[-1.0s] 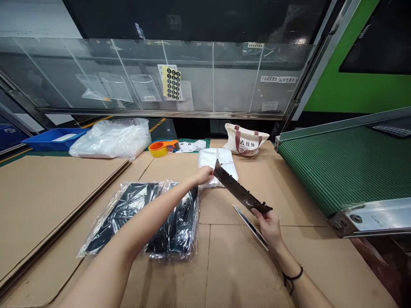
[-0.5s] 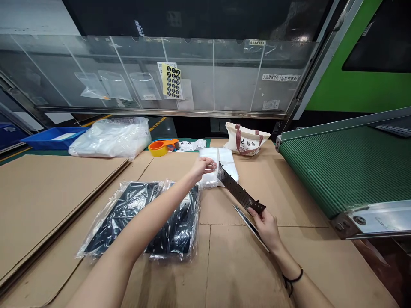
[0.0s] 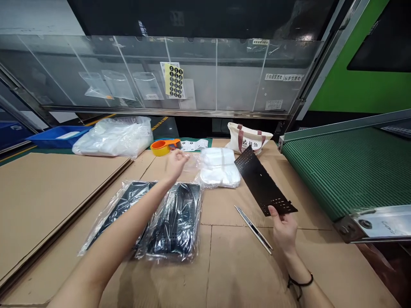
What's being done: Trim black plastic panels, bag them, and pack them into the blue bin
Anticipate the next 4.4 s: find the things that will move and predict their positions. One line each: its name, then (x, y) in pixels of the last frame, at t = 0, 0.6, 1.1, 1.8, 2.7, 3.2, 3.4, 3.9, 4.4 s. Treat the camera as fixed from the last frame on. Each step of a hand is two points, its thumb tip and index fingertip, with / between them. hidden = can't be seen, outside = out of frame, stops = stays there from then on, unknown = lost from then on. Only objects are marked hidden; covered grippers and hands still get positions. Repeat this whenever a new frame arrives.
black perforated plastic panel: (263, 184) (228, 232) (233, 226) (215, 221) (173, 216) (146, 213) (122, 215) (127, 219) (121, 214)
clear plastic bag: (191, 165) (210, 181) (210, 183) (206, 199) (171, 208) (146, 214) (122, 216) (126, 219) (120, 215)
left hand: (187, 156)/(183, 157) (208, 181)/(210, 192) (215, 194)/(219, 183) (234, 212)/(239, 196) (217, 301)/(193, 228) (129, 247)/(135, 238) (98, 242)/(110, 240) (101, 247)/(83, 246) (129, 248)/(144, 223)
right hand: (269, 206)/(268, 203) (260, 235)/(255, 232) (233, 264)/(236, 254) (226, 252)/(229, 242) unknown

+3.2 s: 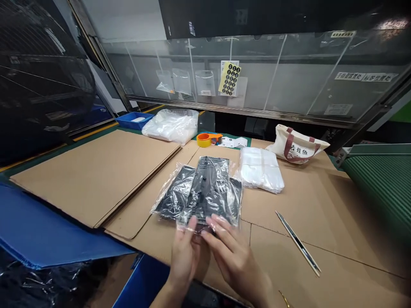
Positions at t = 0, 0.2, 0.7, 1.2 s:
black perforated plastic panel: (208, 192) (185, 189) (181, 193) (181, 188)
clear plastic bag: (208, 193) (184, 190) (181, 193) (180, 189)
left hand: (196, 216)/(194, 210) (174, 205)/(175, 205) (168, 209)/(153, 204) (185, 217)/(196, 200)
right hand: (219, 244)/(203, 232) (223, 250)/(208, 245) (240, 238)/(232, 231) (238, 230)/(242, 203)

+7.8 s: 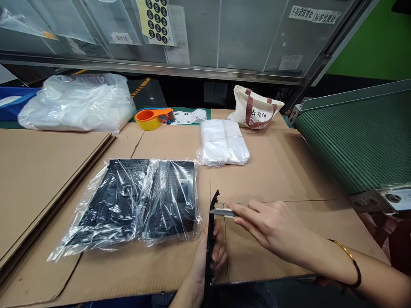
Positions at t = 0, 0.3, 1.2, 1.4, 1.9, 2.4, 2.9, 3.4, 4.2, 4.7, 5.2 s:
black perforated plastic panel: (211, 241) (210, 242) (210, 242) (210, 242) (210, 243) (210, 243) (222, 248) (217, 192) (239, 184) (240, 183) (242, 178)
silver utility knife: (227, 212) (228, 204) (229, 205) (228, 207) (229, 206) (227, 211) (263, 198) (266, 215) hidden hidden (285, 207)
left hand: (208, 224)/(215, 237) (209, 223)/(215, 237) (208, 224)/(215, 236) (208, 223)/(215, 237) (208, 224)/(215, 237) (208, 225)/(215, 237) (216, 217)/(226, 225) (198, 203)/(192, 177) (214, 210)/(188, 185) (217, 209)/(193, 183) (216, 210)/(193, 183)
right hand: (237, 221)/(226, 205) (238, 211)/(228, 197) (239, 212)/(229, 197) (240, 214)/(229, 199) (238, 213)/(228, 199) (238, 220)/(227, 205) (259, 200)/(255, 191) (257, 193)/(242, 186) (275, 171)/(263, 171) (275, 170)/(264, 169) (279, 168)/(264, 166)

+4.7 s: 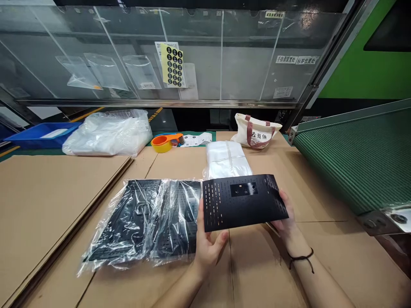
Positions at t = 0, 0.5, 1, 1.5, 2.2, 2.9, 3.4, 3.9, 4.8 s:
black perforated plastic panel: (243, 202) (245, 197) (244, 197) (238, 206) (236, 210) (233, 212) (240, 207) (283, 171) (269, 173)
left hand: (222, 228)/(200, 202) (222, 229)/(200, 202) (216, 221)/(201, 198) (218, 231)/(192, 204) (212, 229)/(188, 209) unknown
right hand: (276, 189)/(267, 187) (280, 187)/(266, 184) (290, 190)/(267, 187) (266, 204)/(264, 197) (263, 197)/(272, 178) (257, 198)/(254, 184) (270, 199)/(264, 197) (286, 182)/(289, 177) (281, 184)/(275, 183)

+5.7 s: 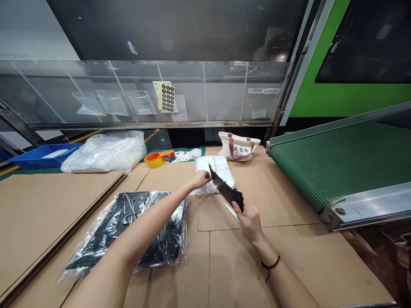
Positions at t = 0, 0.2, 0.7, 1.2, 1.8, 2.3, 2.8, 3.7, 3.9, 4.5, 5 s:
black perforated plastic panel: (226, 190) (224, 189) (239, 182) (238, 217) (240, 222) (236, 217) (235, 213) (224, 241) (237, 239) (221, 236) (203, 245)
clear plastic bag: hidden (206, 174) (204, 175) (208, 179) (209, 176) (208, 171) (208, 171) (202, 180) (197, 175) (188, 162) (196, 173)
left hand: (214, 176)/(212, 176) (210, 164)/(208, 165) (201, 170)/(200, 174) (214, 184)/(214, 194) (215, 188)/(217, 187) (201, 183)/(207, 181) (197, 182)/(201, 181) (192, 171)/(195, 174) (192, 159)/(192, 168) (180, 142)/(183, 150) (195, 161)/(194, 168)
right hand: (234, 203)/(233, 211) (231, 203)/(231, 209) (257, 192)/(249, 191) (262, 224)/(259, 222) (259, 243)/(260, 237) (256, 236)/(253, 230) (250, 237)/(250, 225) (245, 259)/(244, 257) (262, 259)/(257, 252) (230, 254)/(227, 259) (227, 246)/(217, 241)

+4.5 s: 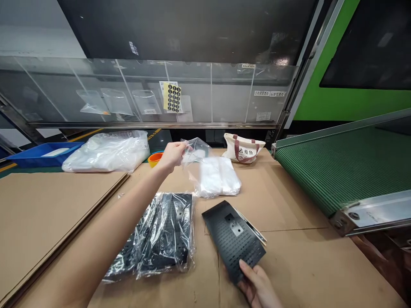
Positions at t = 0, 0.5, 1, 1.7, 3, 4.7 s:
black perforated plastic panel: (232, 240) (223, 250) stops
clear plastic bag: (196, 163) (206, 174) (238, 174) (252, 158) (235, 140) hidden
left hand: (189, 143)/(192, 151) (205, 162)/(204, 169) (230, 162)/(229, 160) (236, 150)/(233, 153) (210, 124)/(190, 126) outside
right hand: (242, 259)/(238, 264) (244, 250)/(232, 245) (239, 176)/(249, 179) (266, 152)/(262, 160) (262, 121)/(264, 122) unknown

